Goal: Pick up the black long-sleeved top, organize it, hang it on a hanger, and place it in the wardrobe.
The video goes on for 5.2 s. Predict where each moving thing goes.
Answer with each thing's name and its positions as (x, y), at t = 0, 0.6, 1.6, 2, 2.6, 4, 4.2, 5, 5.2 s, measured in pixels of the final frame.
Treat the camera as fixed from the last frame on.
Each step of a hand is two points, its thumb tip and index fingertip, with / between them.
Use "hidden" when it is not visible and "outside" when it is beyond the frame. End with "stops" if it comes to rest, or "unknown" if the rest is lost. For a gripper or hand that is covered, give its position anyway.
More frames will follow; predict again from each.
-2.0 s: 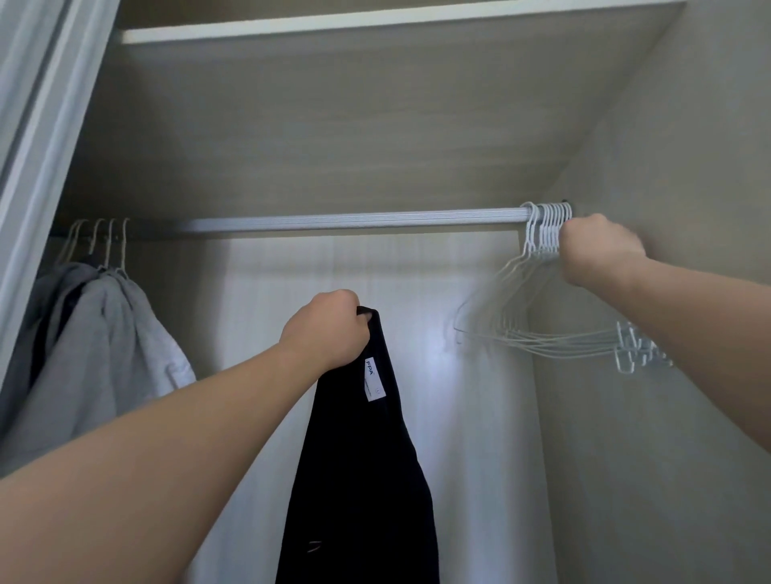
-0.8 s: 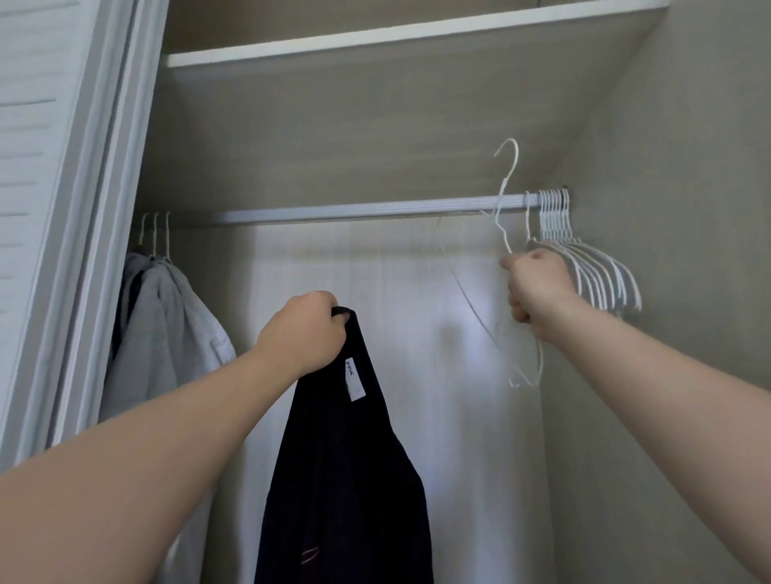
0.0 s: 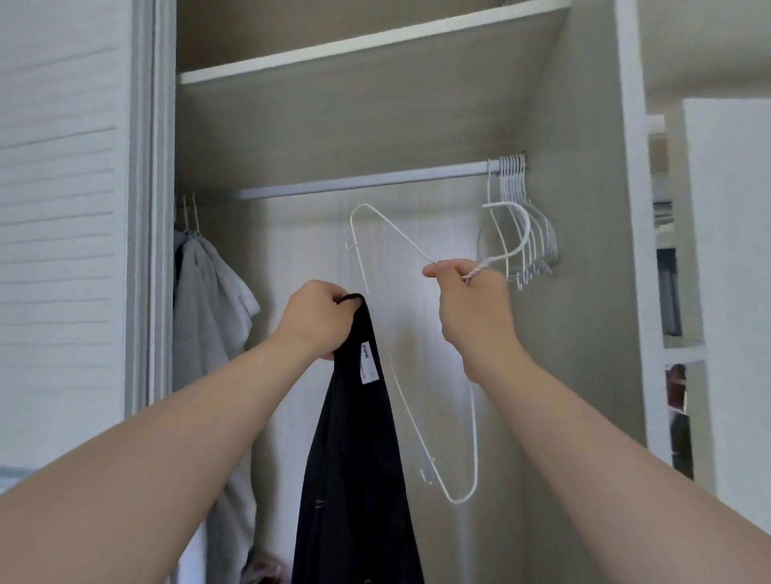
black long-sleeved top: (358, 464) outside hidden hidden hidden hidden hidden hidden hidden
white wire hanger: (434, 313) outside hidden hidden hidden hidden hidden hidden hidden
left hand: (350, 298)/(346, 325) outside unknown
right hand: (444, 272)/(421, 271) outside unknown

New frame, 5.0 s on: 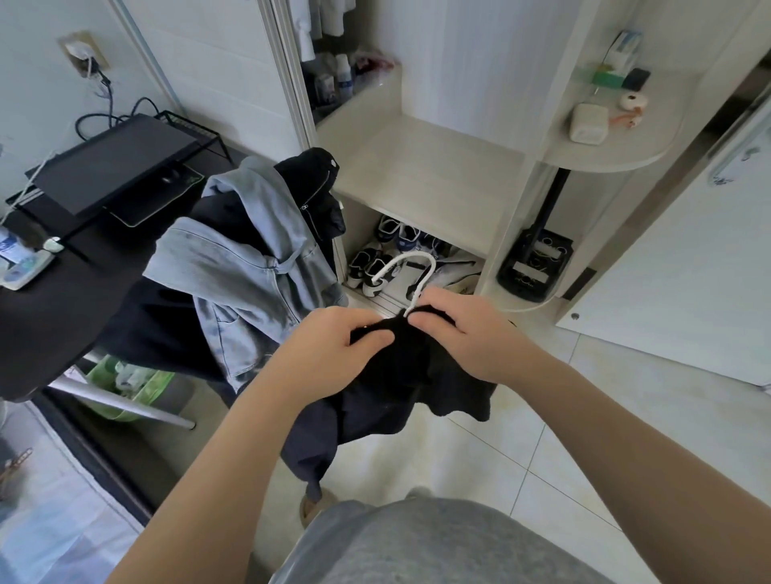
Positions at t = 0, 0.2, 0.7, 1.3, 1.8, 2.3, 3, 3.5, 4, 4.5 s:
black long-sleeved top: (392, 379) (392, 385) (417, 386) (407, 386) (397, 401) (396, 412) (400, 410) (383, 385) (378, 369) (378, 369)
white wire hanger: (408, 311) (425, 313) (455, 304) (479, 300) (462, 316) (454, 318) (426, 318) (358, 283) (331, 273) (341, 266)
left hand: (389, 333)/(383, 347) (366, 330)/(380, 317) (313, 307)/(331, 315) (277, 328)/(287, 306) (254, 307)/(274, 301) (254, 316)/(275, 314) (357, 340)/(351, 351) (280, 312)/(293, 318) (265, 317)/(281, 321) (271, 304)/(286, 308)
right hand: (411, 313)/(412, 326) (423, 316)/(442, 313) (447, 303)/(462, 328) (474, 288)/(510, 329) (450, 310)/(510, 340) (448, 313)/(496, 348) (415, 318)/(464, 339) (506, 337)/(503, 341) (489, 315)/(503, 273) (491, 286)/(476, 286)

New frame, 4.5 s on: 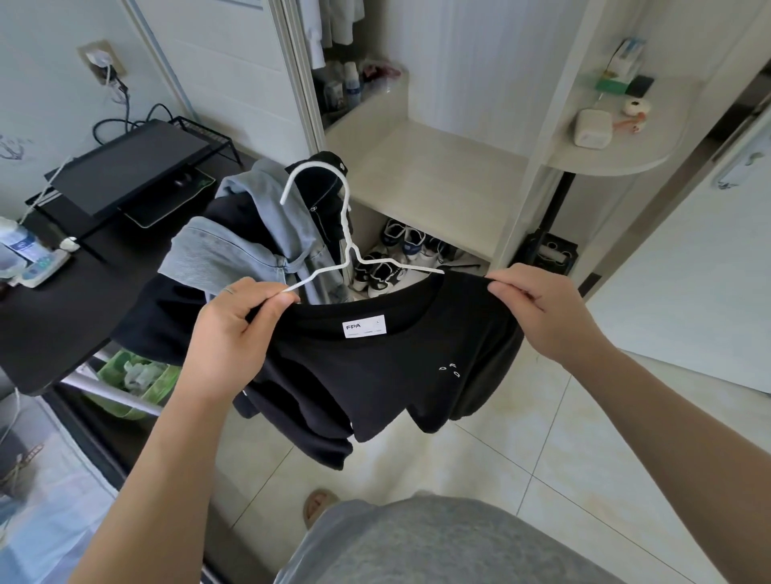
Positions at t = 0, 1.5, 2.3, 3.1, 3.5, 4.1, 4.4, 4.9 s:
black long-sleeved top: (385, 361) (420, 309) outside outside outside outside outside outside
white wire hanger: (352, 261) (442, 124) outside outside outside outside outside outside
left hand: (284, 297)/(298, 301) (376, 189)/(376, 171) outside outside outside outside outside outside
right hand: (496, 282)/(481, 282) (496, 222)/(476, 224) outside outside outside outside outside outside

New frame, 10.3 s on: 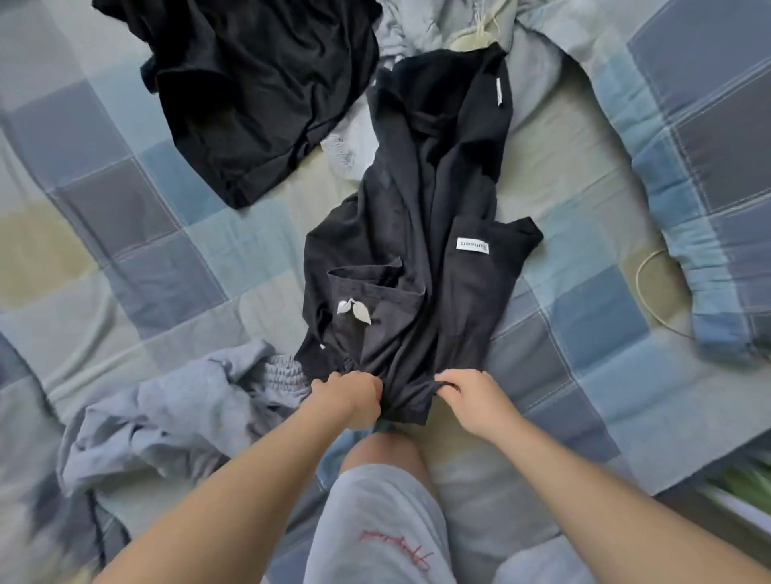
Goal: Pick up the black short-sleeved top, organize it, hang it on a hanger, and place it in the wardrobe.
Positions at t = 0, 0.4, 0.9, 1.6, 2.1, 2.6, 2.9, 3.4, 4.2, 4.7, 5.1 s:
black short-sleeved top with white print: (416, 259) (420, 258) (438, 233) (493, 361) hidden hidden hidden hidden hidden hidden hidden
left hand: (362, 407)/(371, 412) (422, 224)/(409, 189) (406, 142)/(400, 122) (452, 326)/(447, 304) unknown
right hand: (442, 386)/(431, 388) (457, 229)/(464, 199) (450, 144)/(466, 114) (582, 316)/(571, 318) unknown

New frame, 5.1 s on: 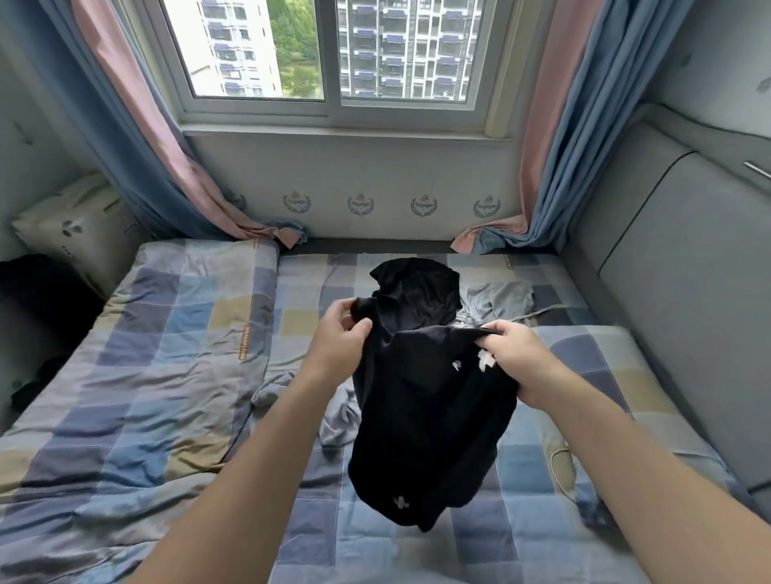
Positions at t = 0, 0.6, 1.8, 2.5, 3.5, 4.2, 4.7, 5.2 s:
black short-sleeved top with white print: (428, 415) (461, 412) (407, 411) (446, 442) (399, 433) (470, 420) (450, 433) (418, 461)
left hand: (366, 318)/(367, 307) (431, 357)/(428, 382) (399, 308)/(421, 321) (421, 374)/(412, 352) (382, 326)/(393, 327) (477, 390)/(439, 347) (454, 366)/(469, 365) (392, 334)/(421, 339)
right hand: (474, 339)/(468, 340) (499, 291)/(501, 284) (399, 428)/(402, 432) (469, 310)/(457, 325) (449, 411)/(440, 423) (461, 288)/(445, 301) (517, 275)/(486, 277) (424, 461)/(429, 438)

